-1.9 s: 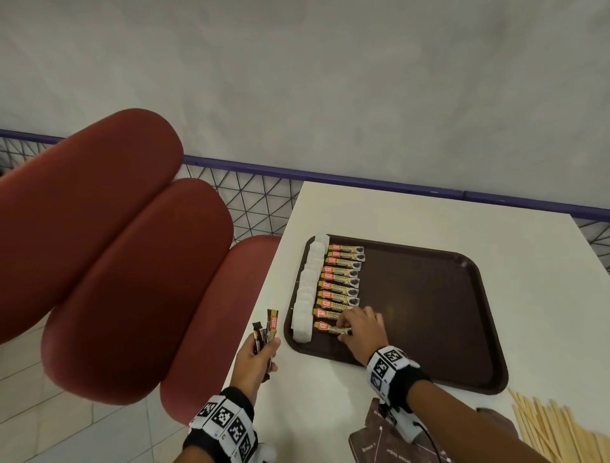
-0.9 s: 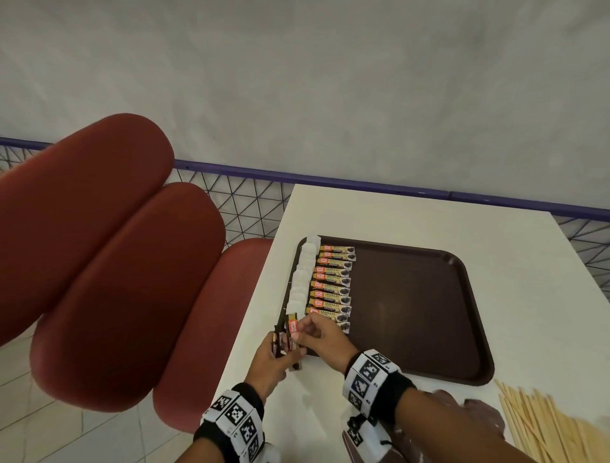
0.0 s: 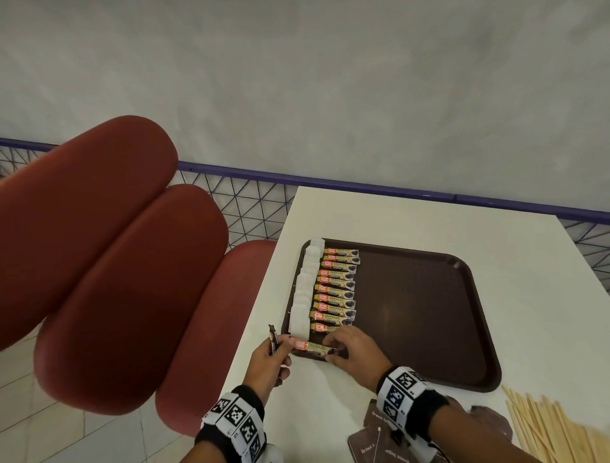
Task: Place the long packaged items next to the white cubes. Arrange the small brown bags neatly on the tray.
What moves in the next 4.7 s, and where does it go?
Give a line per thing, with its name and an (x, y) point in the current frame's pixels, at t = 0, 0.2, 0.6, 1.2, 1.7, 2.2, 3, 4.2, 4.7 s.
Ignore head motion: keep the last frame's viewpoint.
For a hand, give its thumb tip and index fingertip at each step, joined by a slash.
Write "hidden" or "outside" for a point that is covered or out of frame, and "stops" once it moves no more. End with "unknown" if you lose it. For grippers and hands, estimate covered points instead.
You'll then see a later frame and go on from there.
yellow coffee stick sachet: (315, 348) (333, 341) (332, 340) hidden hidden (333, 340) stops
yellow coffee stick sachet: (274, 342) (262, 344) (262, 356) (296, 347) (314, 347) (328, 348) stops
bunch of brown sugar packets: hidden hidden hidden hidden hidden hidden (398, 423) (412, 416) (395, 412)
left hand: (292, 338)/(295, 340) (273, 333)/(280, 342) (268, 332)/(270, 344) (293, 338)/(289, 332) (289, 343)/(292, 335) (292, 336)/(289, 328) (289, 387)/(295, 379) (388, 453)/(378, 393) (387, 444)/(377, 382)
right hand: (325, 351)/(322, 339) (344, 341)/(340, 329) (345, 338)/(340, 327) (307, 349)/(306, 343) (322, 352)/(318, 334) (338, 348)/(335, 333) (374, 363)/(374, 351) (439, 456)/(440, 386) (411, 428)/(408, 401)

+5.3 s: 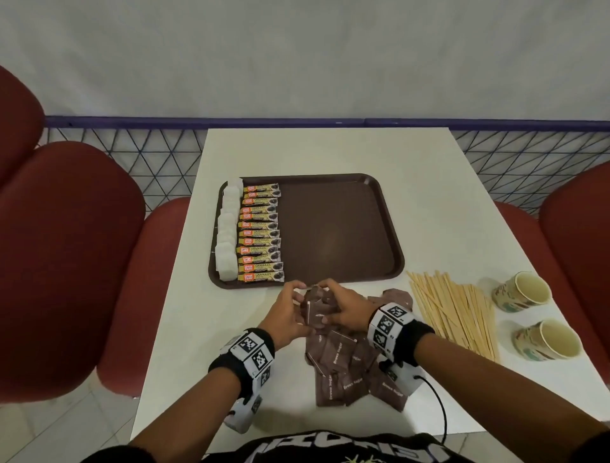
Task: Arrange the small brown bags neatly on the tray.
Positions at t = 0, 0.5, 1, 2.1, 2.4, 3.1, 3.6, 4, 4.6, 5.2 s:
bunch of brown sugar packets: (317, 305) (307, 283) (314, 291) (280, 264) (243, 244) (231, 240) (240, 242) (243, 242) (235, 238) (225, 237)
brown sugar packet: hidden hidden hidden (311, 233) (302, 182) (292, 182) (289, 176) stops
left hand: (318, 334)/(309, 290) (295, 243)/(305, 254) (308, 260)/(327, 273) (287, 258)/(284, 246) (250, 238)/(247, 226) (238, 232)/(235, 222) (245, 235)/(241, 225) (252, 234)/(248, 226) (242, 231)/(240, 223) (230, 231)/(233, 224)
right hand: (320, 320)/(315, 288) (313, 292)/(312, 265) (311, 282)/(313, 261) (315, 234)/(316, 224) (308, 185)/(312, 177) (302, 182)/(303, 178) (279, 198)/(283, 192) (259, 246)/(265, 230) (309, 190)/(311, 185) (298, 193)/(301, 192)

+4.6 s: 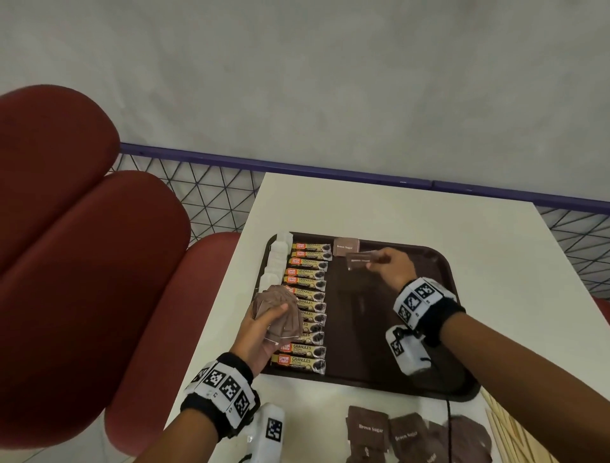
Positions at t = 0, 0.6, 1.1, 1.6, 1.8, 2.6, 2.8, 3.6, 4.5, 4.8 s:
bunch of brown sugar packets: (277, 314) (267, 312) (269, 311) (280, 313) (290, 317) (281, 309) (272, 309) (263, 309) (281, 309) (284, 308)
brown sugar packet: (362, 259) (345, 254) (345, 252) stops
brown sugar packet: hidden hidden hidden hidden hidden (326, 282) (349, 258) (343, 261) (343, 255) (343, 255)
left hand: (287, 307)/(285, 293) (273, 307)/(277, 293) (274, 312)/(276, 293) (296, 316)/(285, 294) (308, 319)/(300, 299) (292, 310)/(289, 290) (281, 307)/(280, 290) (271, 313)/(270, 292) (295, 315)/(286, 292) (299, 317)/(291, 294)
right hand: (367, 265)/(370, 259) (351, 259)/(354, 258) (355, 249)/(367, 248) (322, 302)/(325, 288) (306, 323)/(309, 294) (336, 289)/(337, 282) (355, 262)/(359, 260) (345, 262)/(360, 262) (307, 300)/(310, 293) (308, 308)/(307, 293)

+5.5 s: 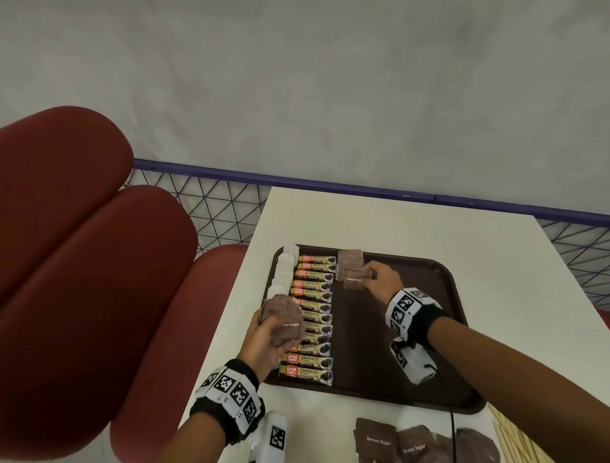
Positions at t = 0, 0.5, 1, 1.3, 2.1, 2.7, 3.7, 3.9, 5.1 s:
bunch of brown sugar packets: (282, 319) (270, 315) (273, 317) (278, 316) (281, 318) (272, 315) (283, 314) (287, 309) (273, 313)
brown sugar packet: hidden hidden hidden hidden (313, 305) (346, 283) (347, 277) stops
brown sugar packet: hidden hidden hidden hidden hidden hidden hidden (303, 326) (345, 288)
left hand: (289, 319)/(286, 301) (275, 312)/(273, 299) (276, 318)/(276, 301) (284, 318)/(276, 300) (290, 312)/(287, 304) (272, 311)/(274, 303) (289, 314)/(278, 298) (299, 312)/(287, 296) (273, 311)/(269, 300)
right hand: (361, 280)/(361, 276) (356, 279)/(354, 273) (353, 274)/(366, 263) (342, 277)/(350, 267) (322, 311)/(324, 305) (364, 287)/(355, 282) (320, 296)/(326, 296) (304, 319)/(314, 318) (349, 289)/(353, 288)

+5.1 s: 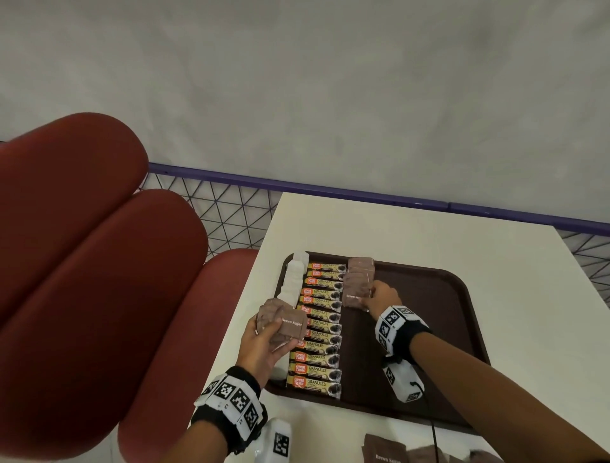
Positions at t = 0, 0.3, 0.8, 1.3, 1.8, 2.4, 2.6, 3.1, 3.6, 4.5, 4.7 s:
bunch of brown sugar packets: (281, 322) (281, 321) (291, 318) (297, 317) (286, 323) (283, 320) (284, 320) (288, 318) (302, 320) (290, 321) (288, 322)
brown sugar packet: hidden hidden (307, 324) (319, 328) (366, 305) (355, 302) stops
brown sugar packet: hidden hidden hidden hidden hidden hidden hidden hidden (323, 333) (359, 312) (357, 312)
left hand: (282, 320)/(278, 308) (283, 322)/(278, 308) (296, 325)/(285, 306) (308, 326)/(297, 307) (289, 324)/(286, 311) (289, 321)/(281, 306) (288, 324)/(282, 306) (294, 321)/(284, 304) (311, 318)/(306, 308) (295, 320)/(287, 310) (294, 320)/(287, 310)
right hand: (359, 299)/(363, 298) (359, 296)/(372, 286) (349, 295)/(356, 288) (325, 331)/(321, 324) (375, 310)/(375, 299) (366, 303)/(364, 287) (366, 303)/(369, 286) (340, 316)/(343, 304) (322, 334)/(333, 318) (364, 313)/(366, 309) (359, 313)/(366, 309)

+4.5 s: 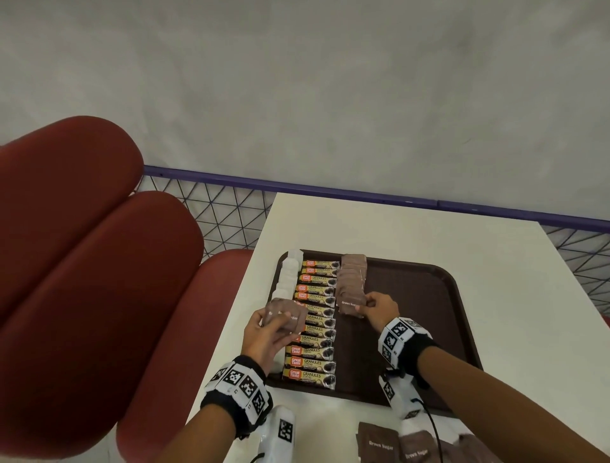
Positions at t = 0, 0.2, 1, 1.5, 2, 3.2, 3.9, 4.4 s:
bunch of brown sugar packets: (285, 316) (284, 317) (290, 316) (301, 318) (292, 324) (287, 322) (305, 329) (293, 324)
brown sugar packet: hidden hidden hidden (318, 320) (341, 309) (347, 310) stops
brown sugar packet: hidden hidden hidden hidden hidden hidden (320, 331) (350, 310)
left hand: (290, 314)/(282, 306) (289, 314)/(282, 305) (299, 317)/(294, 305) (314, 321)/(311, 310) (300, 320)/(304, 316) (295, 322)/(292, 313) (320, 329)/(320, 322) (294, 320)/(302, 315)
right hand: (357, 307)/(359, 304) (353, 308)/(359, 303) (345, 299)/(357, 288) (320, 324)/(325, 317) (346, 312)/(348, 311) (352, 298)/(361, 290) (322, 321)/(329, 321) (356, 302)/(356, 303)

